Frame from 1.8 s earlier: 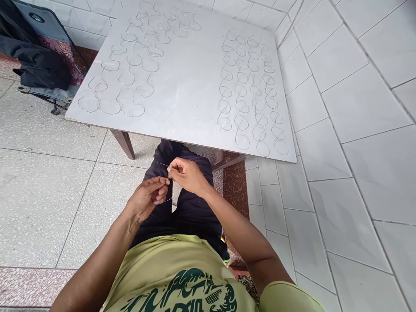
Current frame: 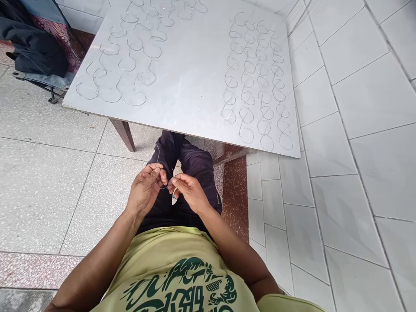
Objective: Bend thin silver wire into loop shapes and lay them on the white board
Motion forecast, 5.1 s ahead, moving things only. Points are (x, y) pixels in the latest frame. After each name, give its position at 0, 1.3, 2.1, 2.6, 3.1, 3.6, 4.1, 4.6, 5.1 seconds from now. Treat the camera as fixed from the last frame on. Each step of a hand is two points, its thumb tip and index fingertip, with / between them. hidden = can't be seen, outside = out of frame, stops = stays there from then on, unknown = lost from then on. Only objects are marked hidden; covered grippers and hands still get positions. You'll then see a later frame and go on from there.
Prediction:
thin silver wire loop: (164, 176) (159, 180) (165, 185) (173, 183) (168, 179) (165, 176) (160, 171) (163, 178) (160, 174)
left hand: (162, 170)/(163, 168) (154, 181)/(158, 180) (161, 182)/(164, 177) (179, 192)/(174, 186) (171, 188)/(173, 181) (168, 185)/(169, 178) (165, 184)/(167, 176) (165, 188)/(168, 182) (167, 185)/(165, 176)
right hand: (171, 178)/(170, 185) (167, 178)/(164, 180) (170, 173)/(166, 176) (173, 169)/(168, 173) (174, 169)/(168, 173) (174, 169)/(165, 173) (178, 167)/(177, 158) (167, 172)/(163, 173) (169, 170)/(161, 171)

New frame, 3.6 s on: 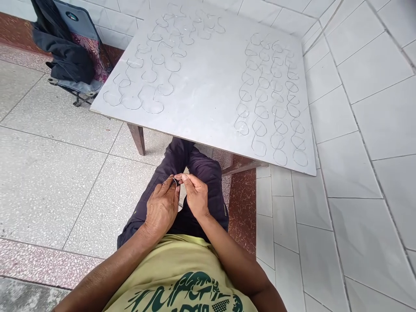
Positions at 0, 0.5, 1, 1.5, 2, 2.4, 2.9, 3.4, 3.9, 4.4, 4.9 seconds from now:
thin silver wire loop: (176, 182) (171, 176) (173, 183) (171, 179) (169, 183) (169, 176) (171, 177) (176, 179) (178, 186) (176, 194) (173, 194)
left hand: (178, 191)/(179, 184) (175, 190)/(177, 181) (175, 194)/(177, 188) (176, 191)/(175, 182) (166, 180)/(167, 173) (164, 170)/(168, 176) (167, 173)/(170, 178) (173, 182)/(175, 179) (176, 185)/(176, 186) (176, 191)/(175, 196) (174, 189)/(171, 197)
right hand: (184, 176)/(175, 179) (189, 173)/(189, 165) (178, 178)/(174, 179) (179, 176)/(171, 176) (182, 178)/(173, 176) (194, 169)/(189, 171) (179, 177)/(179, 186) (183, 179)/(188, 188) (180, 185)/(186, 193) (178, 184)/(174, 185) (173, 183)/(173, 184)

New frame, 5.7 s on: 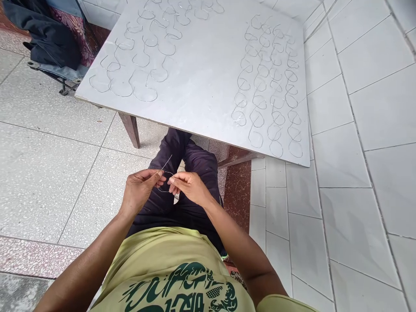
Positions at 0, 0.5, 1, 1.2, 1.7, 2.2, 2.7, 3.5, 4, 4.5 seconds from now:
thin silver wire loop: (166, 177) (167, 174) (169, 175) (168, 175) (177, 168) (225, 146) (237, 126) stops
thin silver wire loop: (202, 12) (202, 12) (202, 12) (202, 12) (202, 12) (202, 12) (202, 12) (202, 12) (202, 12) (199, 21)
left hand: (163, 173)/(165, 174) (164, 174)/(164, 183) (170, 179)/(169, 177) (168, 181)/(167, 175) (171, 173)/(170, 172) (222, 140)/(216, 150) (232, 122)/(224, 125) (164, 172)/(166, 172) (160, 173)/(162, 174) (158, 168)/(161, 168)
right hand: (169, 178)/(171, 187) (174, 172)/(182, 185) (175, 175)/(183, 186) (174, 175)/(182, 186) (182, 172)/(184, 178) (233, 144)/(232, 156) (246, 127)/(244, 128) (241, 103)/(247, 118) (212, 48)/(209, 43) (196, 26)/(199, 19)

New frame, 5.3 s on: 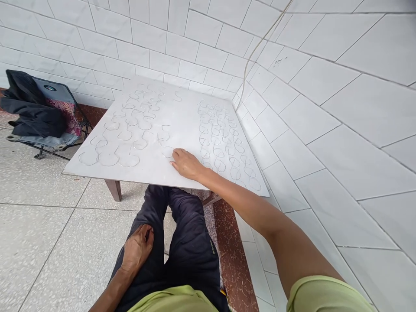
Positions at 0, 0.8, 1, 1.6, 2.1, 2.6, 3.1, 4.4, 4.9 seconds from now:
thin silver wire loop: (174, 158) (168, 179) (169, 182) (176, 170) (149, 208) (138, 232) (145, 237) (145, 248) (144, 245)
left hand: (150, 230)/(152, 232) (150, 231)/(151, 233) (150, 232)/(152, 233) (151, 223)/(152, 226) (149, 202)/(149, 195) (150, 226)/(158, 222) (149, 230)/(155, 235) (151, 239)/(155, 238) (148, 245)/(151, 244)
right hand: (171, 163)/(172, 160) (172, 185)/(168, 185) (174, 183)/(169, 185) (180, 168)/(175, 171) (156, 220)/(151, 223) (158, 215)/(150, 206) (161, 221)/(152, 222) (161, 227)/(152, 231) (162, 225)/(153, 227)

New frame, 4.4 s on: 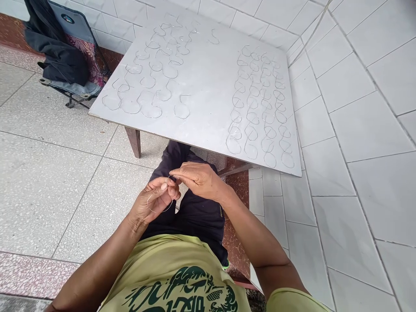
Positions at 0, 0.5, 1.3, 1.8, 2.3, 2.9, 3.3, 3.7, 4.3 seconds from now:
thin silver wire loop: (162, 190) (162, 188) (159, 187) (161, 182) (164, 188) (156, 185) (165, 192) (172, 187) (171, 189)
left hand: (167, 185)/(172, 185) (165, 189)/(167, 190) (164, 187)/(165, 187) (163, 186)/(161, 184) (167, 190)/(168, 191) (160, 190)/(161, 190) (171, 190)/(174, 190) (159, 179)/(171, 181) (183, 197)/(180, 189)
right hand: (177, 177)/(169, 179) (179, 175)/(170, 175) (177, 173)/(166, 174) (173, 172)/(165, 171) (182, 177)/(174, 181) (196, 157)/(188, 162) (179, 176)/(171, 177) (185, 170)/(178, 173) (169, 173)/(177, 185)

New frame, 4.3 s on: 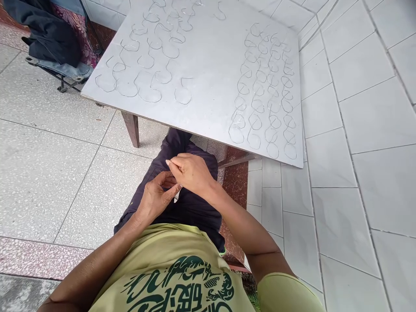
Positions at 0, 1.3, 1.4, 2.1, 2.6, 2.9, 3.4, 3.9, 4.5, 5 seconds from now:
thin silver wire loop: (170, 178) (165, 172) (165, 172) (163, 177) (167, 175) (167, 174) (167, 173) (169, 191) (167, 195) (169, 196)
left hand: (182, 186)/(179, 178) (156, 167)/(159, 167) (156, 167)/(158, 169) (157, 167)/(157, 177) (159, 164)/(169, 172) (170, 178)/(169, 174) (169, 175)/(171, 181) (169, 188)/(170, 195) (169, 193)/(165, 205) (171, 191)/(171, 200)
right hand: (168, 161)/(176, 174) (173, 164)/(170, 165) (173, 164)/(169, 165) (171, 170)/(167, 171) (177, 169)/(173, 169) (177, 171)/(170, 168) (172, 174)/(167, 174) (180, 174)/(178, 173) (175, 183)/(182, 180) (170, 186)/(181, 184)

